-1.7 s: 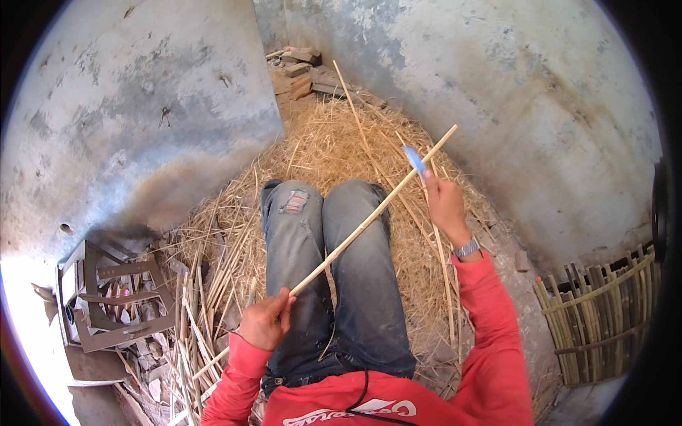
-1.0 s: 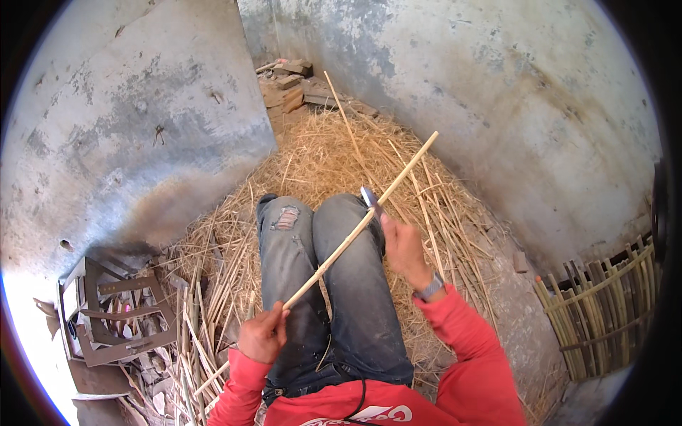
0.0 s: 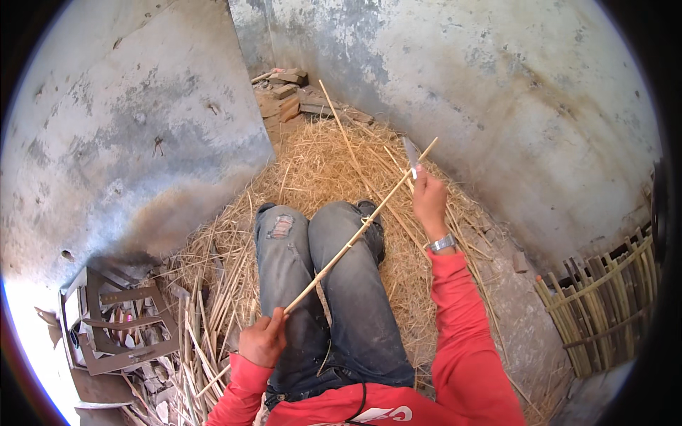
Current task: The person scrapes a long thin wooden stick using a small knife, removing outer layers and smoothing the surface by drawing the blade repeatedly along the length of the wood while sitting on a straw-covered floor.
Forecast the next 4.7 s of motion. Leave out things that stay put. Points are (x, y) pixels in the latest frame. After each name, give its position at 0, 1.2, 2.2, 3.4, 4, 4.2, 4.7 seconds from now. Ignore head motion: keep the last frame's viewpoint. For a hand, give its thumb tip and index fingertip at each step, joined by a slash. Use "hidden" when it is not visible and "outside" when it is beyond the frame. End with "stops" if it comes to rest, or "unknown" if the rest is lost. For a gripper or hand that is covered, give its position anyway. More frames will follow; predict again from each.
small knife with pink handle: (415, 164) (348, 226) (344, 234) (398, 151) (333, 240) (327, 256) (382, 149)
left hand: (281, 320)/(279, 310) (293, 307)/(290, 296) (295, 312)/(298, 295) (291, 316)/(286, 305) (295, 314)/(291, 304) (297, 315)/(293, 305) (296, 318)/(298, 309)
right hand: (407, 175)/(406, 193) (359, 221)/(365, 240) (360, 230)/(368, 245) (401, 161)/(398, 146) (353, 253)/(337, 232) (350, 268)/(333, 248) (387, 159)/(381, 143)

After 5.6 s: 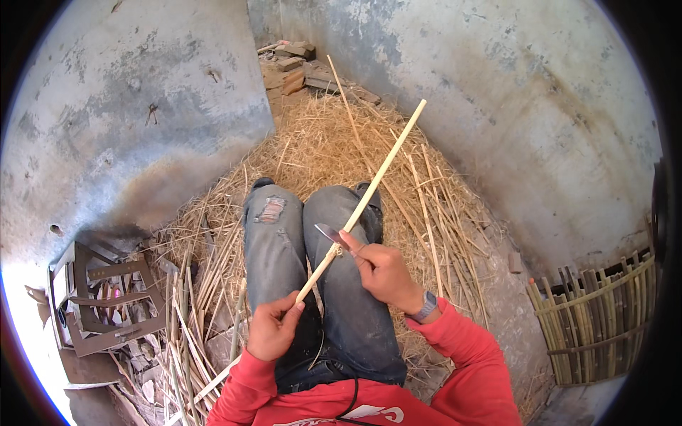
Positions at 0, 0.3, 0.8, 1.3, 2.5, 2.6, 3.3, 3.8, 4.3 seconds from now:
long thin wooden stick: (341, 239) (344, 221) (339, 225) (342, 224) (343, 235) (344, 240) (338, 235) (336, 247) (340, 235)
small knife with pink handle: (338, 239) (388, 153) (329, 212) (353, 190) (341, 227) (343, 233) (356, 193) (359, 195) (346, 209)
left hand: (300, 305)/(300, 295) (305, 284)/(301, 273) (304, 283)/(299, 272) (303, 283)/(308, 276) (299, 294)/(311, 293) (299, 296)/(311, 295) (292, 293)/(295, 309) (287, 318)/(283, 298) (274, 314)/(271, 308)
right hand: (359, 254)/(345, 232) (397, 166)/(393, 147) (350, 222)/(338, 200) (369, 202)/(361, 181) (357, 243)/(346, 223) (358, 245)/(347, 225) (369, 205)/(359, 186) (372, 211)/(365, 190) (369, 212)/(365, 192)

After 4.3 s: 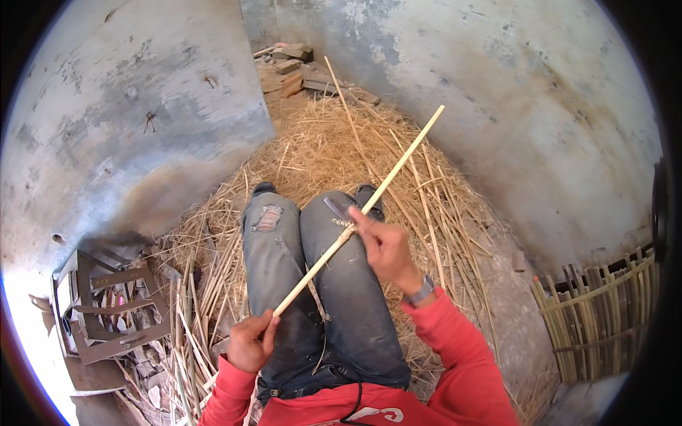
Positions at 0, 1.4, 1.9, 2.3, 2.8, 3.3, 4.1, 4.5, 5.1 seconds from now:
long thin wooden stick: (340, 241) (345, 235) (342, 238) (344, 241) (340, 241) (332, 252) (336, 247) (326, 255) (328, 248)
small knife with pink handle: (344, 215) (354, 225) (408, 202) (357, 242) (420, 192) (414, 141) (342, 218) (400, 140) (336, 218)
left hand: (275, 321)/(273, 315) (289, 316)/(285, 310) (289, 319)/(288, 314) (289, 318)/(285, 313) (284, 322)/(284, 319) (268, 330)/(267, 326) (276, 324)/(280, 325) (258, 339)/(263, 342) (271, 330)/(275, 333)
right hand: (368, 217)/(363, 197) (366, 233)/(382, 183) (383, 223)/(392, 212) (360, 244)/(362, 236) (405, 206)/(410, 199) (412, 153)/(411, 135) (362, 223)/(356, 201) (401, 151)/(399, 133) (350, 236)/(343, 213)

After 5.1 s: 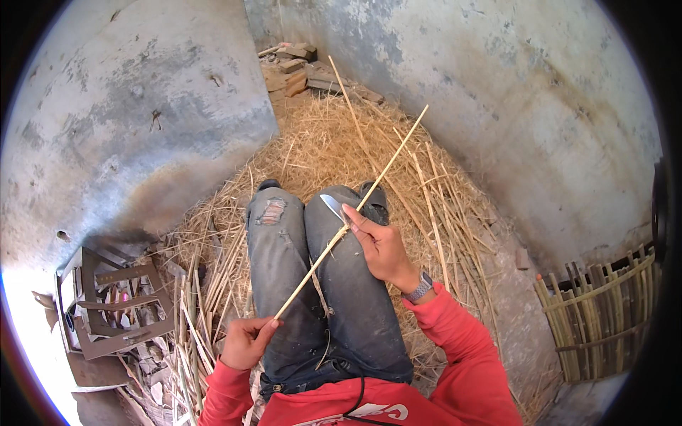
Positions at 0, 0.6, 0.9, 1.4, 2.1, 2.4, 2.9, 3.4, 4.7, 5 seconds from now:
long thin wooden stick: (334, 243) (343, 237) (345, 237) (341, 239) (327, 256) (327, 256) (341, 242) (322, 253) (337, 234) (326, 246)
small knife with pink handle: (341, 212) (369, 197) (365, 207) (422, 191) (414, 156) (382, 191) (353, 222) (408, 146) (343, 218) (391, 156)
left hand: (275, 323)/(279, 327) (285, 317)/(284, 313) (287, 317)/(284, 313) (280, 321)/(279, 317) (248, 330)/(245, 322) (250, 329)/(247, 322) (273, 315)/(270, 312) (247, 331)/(243, 325) (279, 314)/(279, 312) (264, 330)/(267, 328)
right hand: (355, 230)/(348, 208) (370, 215)/(367, 188) (356, 234)/(361, 190) (412, 204)/(427, 180) (420, 168)/(419, 149) (391, 206)/(388, 185) (366, 238)/(358, 218) (418, 158)/(416, 139) (356, 225)/(347, 208) (400, 166)/(396, 150)

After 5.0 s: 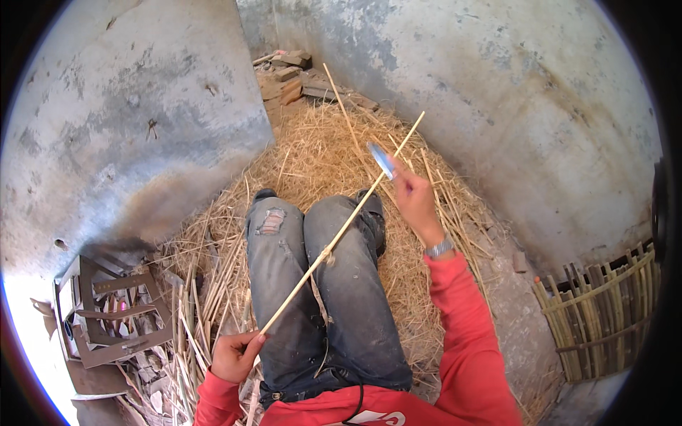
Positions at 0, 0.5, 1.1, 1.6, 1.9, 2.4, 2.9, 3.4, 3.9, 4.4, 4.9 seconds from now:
long thin wooden stick: (323, 256) (312, 263) (330, 244) (306, 268) (302, 267) (320, 251) (329, 244) (336, 242) (339, 241) (339, 233) (342, 240)
small knife with pink handle: (386, 165) (373, 166) (333, 223) (410, 131) (385, 155) (361, 200) (341, 228) (384, 199) (351, 223) (434, 203) (369, 211)
left hand: (263, 339)/(265, 337) (247, 345)/(249, 341) (276, 322)/(283, 329) (239, 348)/(243, 349) (232, 343)/(236, 343) (252, 331)/(256, 334) (271, 323)/(274, 327) (273, 324)/(273, 322) (278, 321)/(274, 313) (284, 315)/(280, 316) (283, 321)/(279, 310)
right hand: (395, 175)/(391, 159) (381, 174)/(374, 156) (351, 234)/(339, 216) (417, 141)/(412, 124) (391, 164)/(387, 147) (371, 210)/(364, 190) (358, 242)/(349, 222) (375, 210)/(367, 208) (352, 236)/(353, 232) (424, 208)/(434, 204) (361, 226)/(364, 230)

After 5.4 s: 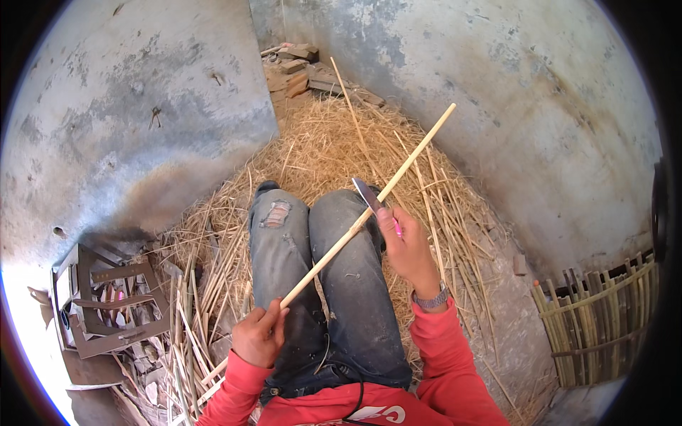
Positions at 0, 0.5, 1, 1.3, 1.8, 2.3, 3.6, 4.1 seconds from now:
long thin wooden stick: (347, 235) (346, 237) (347, 236) (350, 238) (340, 242) stops
small knife with pink handle: (376, 206) (358, 211) (356, 214) (378, 205) (407, 155) (364, 204) (386, 216) (366, 222)
left hand: (282, 313)/(279, 302) (285, 313)/(282, 302) (285, 312)/(283, 301) (282, 315)/(280, 305) (277, 322)/(274, 318) (277, 328)/(270, 323) (286, 323)/(281, 318) (283, 327)/(280, 321)
right hand: (381, 212)/(385, 229) (371, 215)/(368, 224) (370, 214)/(369, 230) (374, 220)/(370, 230) (414, 158)/(413, 180) (374, 209)/(375, 224) (371, 240)/(381, 250) (357, 240)/(364, 240)

